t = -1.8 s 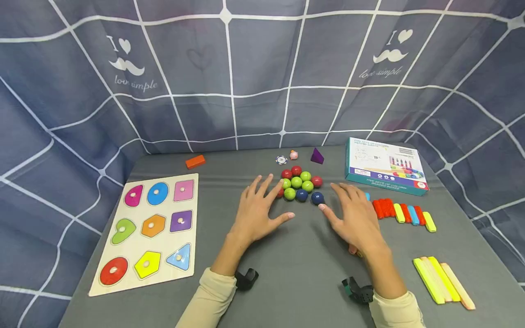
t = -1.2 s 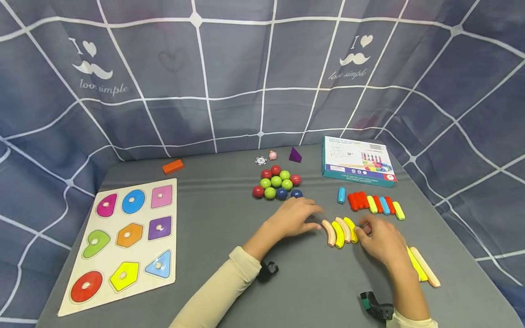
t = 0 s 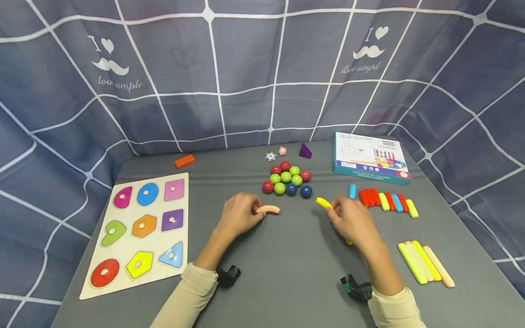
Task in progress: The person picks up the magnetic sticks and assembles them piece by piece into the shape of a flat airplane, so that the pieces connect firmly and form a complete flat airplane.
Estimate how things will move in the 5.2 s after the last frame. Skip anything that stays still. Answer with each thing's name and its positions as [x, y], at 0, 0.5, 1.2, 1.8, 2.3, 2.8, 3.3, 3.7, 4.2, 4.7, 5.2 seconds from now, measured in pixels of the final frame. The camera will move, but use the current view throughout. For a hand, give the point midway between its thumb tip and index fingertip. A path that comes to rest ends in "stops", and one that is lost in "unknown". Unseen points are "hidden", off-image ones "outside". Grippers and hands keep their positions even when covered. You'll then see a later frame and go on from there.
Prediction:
curved peach magnetic stick: [268, 209] [263, 214] [267, 240] [256, 242] [257, 240] [259, 243] [262, 245] [262, 246] [260, 249] [256, 248] [254, 246]
curved yellow magnetic stick: [324, 203] [284, 211] [275, 215] [261, 215] [261, 213] [263, 214] [264, 216] [264, 217] [261, 219] [257, 218] [256, 215]
short blue magnetic stick: [353, 191] [353, 191] [353, 191] [353, 189] [318, 190] [281, 213] [280, 216] [281, 215] [277, 217] [273, 217] [272, 214]
dark blue magnetic ball: [306, 191] [306, 191] [306, 191] [306, 191] [306, 191] [306, 191] [306, 191] [306, 191] [306, 191] [306, 196] [288, 211]
left hand: [259, 213] [259, 220] [269, 217] [258, 218] [259, 217] [262, 220] [262, 221] [263, 222] [268, 222] [265, 221] [264, 219]
right hand: [329, 212] [289, 215] [280, 207] [351, 196] [318, 197] [280, 215] [278, 220] [278, 218] [285, 209] [302, 198] [283, 216]

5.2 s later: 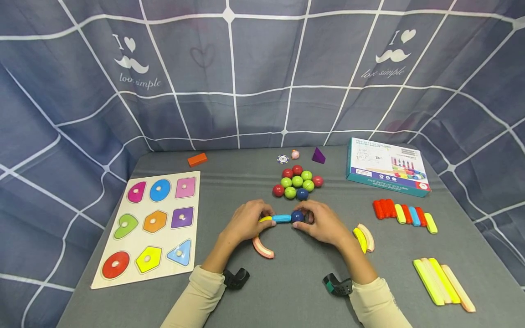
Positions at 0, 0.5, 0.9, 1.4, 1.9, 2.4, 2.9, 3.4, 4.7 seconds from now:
curved peach magnetic stick: [262, 250] [254, 256] [248, 256] [248, 255] [248, 255] [247, 258] [242, 263] [240, 265] [239, 266]
short blue magnetic stick: [281, 219] [273, 221] [269, 221] [269, 221] [269, 221] [271, 225] [270, 229] stops
dark blue magnetic ball: [298, 217] [288, 219] [284, 221] [284, 221] [284, 221] [288, 227] [285, 230] [282, 232] [285, 237]
short red magnetic stick: [379, 210] [379, 210] [379, 210] [377, 205] [346, 195] [295, 211] [284, 212] [280, 215] [285, 220]
dark blue magnetic ball: [302, 194] [302, 194] [302, 194] [302, 194] [302, 194] [302, 194] [302, 194] [302, 194] [289, 202]
left hand: [273, 223] [276, 225] [273, 226] [272, 226] [273, 226] [276, 229] [277, 234] [275, 238] [279, 242]
right hand: [293, 221] [286, 221] [333, 199] [378, 207] [345, 200] [294, 209] [284, 216] [291, 211] [287, 205]

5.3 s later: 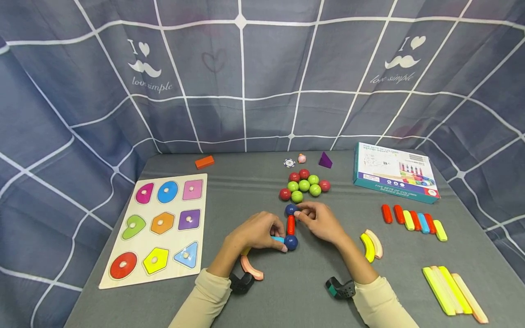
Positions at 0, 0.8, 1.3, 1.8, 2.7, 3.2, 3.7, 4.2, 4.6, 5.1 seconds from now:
curved peach magnetic stick: [250, 270] [253, 269] [242, 284] stops
short blue magnetic stick: [279, 240] [280, 240] [267, 248] stops
dark blue magnetic ball: [290, 210] [290, 212] [291, 216] [290, 213] [283, 219] [281, 224] [281, 226] [284, 224] [286, 228] [286, 228]
curved peach magnetic stick: [376, 242] [376, 242] [373, 236] [333, 213] [296, 205] [292, 207] [290, 208] [291, 209] stops
left hand: [282, 248] [283, 248] [293, 211] [291, 214] [284, 222] [284, 218] [284, 216] [283, 228] [286, 227] [288, 222]
right hand: [295, 213] [372, 240] [369, 234] [328, 206] [300, 206] [295, 209] [293, 207] [297, 208] [296, 208] [296, 196]

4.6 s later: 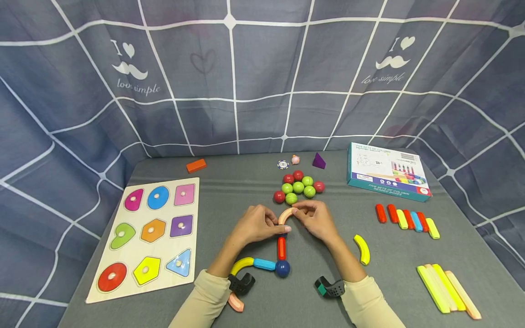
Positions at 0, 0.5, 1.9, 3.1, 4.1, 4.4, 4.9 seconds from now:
green magnetic ball: [309, 191] [309, 188] [299, 207] stops
long peach magnetic stick: [463, 294] [463, 294] [463, 294] hidden [307, 233] [307, 234] [302, 229]
left hand: [281, 231] [283, 225] [281, 223] stops
right hand: [291, 211] [290, 198] [335, 209] unknown

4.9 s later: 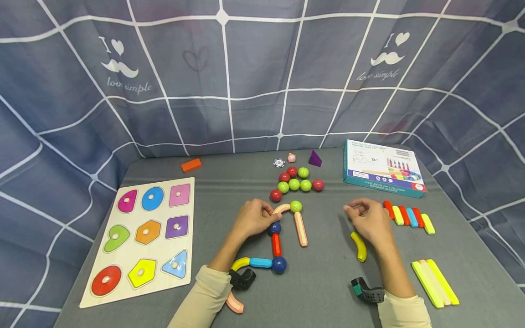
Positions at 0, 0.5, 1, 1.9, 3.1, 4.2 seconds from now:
short red magnetic stick: [376, 209] [375, 208] [350, 209] [298, 261] [291, 263] [291, 263]
red magnetic ball: [318, 185] [318, 185] [318, 185] [318, 185] [318, 185] [318, 229]
left hand: [275, 219] [272, 217] [272, 217] [273, 217] [273, 216] [281, 208]
right hand: [349, 208] [379, 214] [354, 215] [299, 267] [313, 196] [313, 233]

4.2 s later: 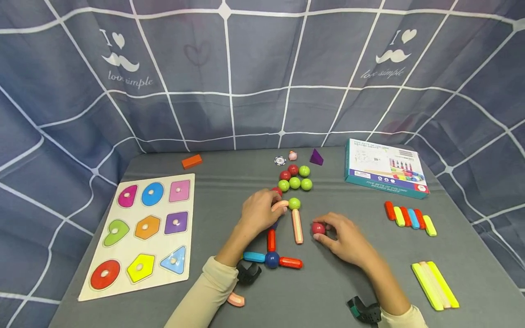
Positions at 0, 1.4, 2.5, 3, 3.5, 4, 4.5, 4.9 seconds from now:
curved peach magnetic stick: [235, 300] [235, 300] [235, 300] [235, 300] [235, 300] [235, 300] [231, 281] [235, 273]
short blue magnetic stick: [254, 257] [254, 257] [254, 257] [254, 257] [254, 257] [248, 258] [260, 240] [262, 233]
dark blue magnetic ball: [272, 260] [272, 260] [272, 260] [272, 260] [272, 260] [269, 258] [271, 241] [274, 235]
short red magnetic stick: [272, 241] [272, 241] [272, 241] [272, 241] [272, 241] [272, 241] [270, 224] [274, 218]
dark blue magnetic ball: [270, 223] [270, 223] [270, 223] [270, 223] [268, 222] [266, 221] [270, 208] [275, 202]
curved peach magnetic stick: [283, 203] hidden [276, 206] [276, 206] [276, 206] [276, 206] [280, 195] [285, 191]
green magnetic ball: [294, 203] [295, 204] [293, 204] [293, 204] [293, 204] [293, 204] [297, 195] [301, 191]
long peach magnetic stick: [297, 227] [301, 225] [299, 225] [299, 225] [299, 225] [299, 225] [301, 216] [305, 211]
short red magnetic stick: [290, 262] [290, 262] [292, 260] [289, 250] [287, 253] [287, 253] [288, 239] [291, 233]
red magnetic ball: [318, 229] [312, 248] [309, 245] [306, 247] [306, 250] [303, 250] [305, 237] [308, 232]
left hand: [281, 207] [296, 208] [288, 265] [285, 256] [271, 229] [256, 251] [258, 245] [263, 238]
right hand: [313, 232] [309, 253] [306, 250] [305, 250] [304, 252] [301, 253] [303, 241] [306, 234]

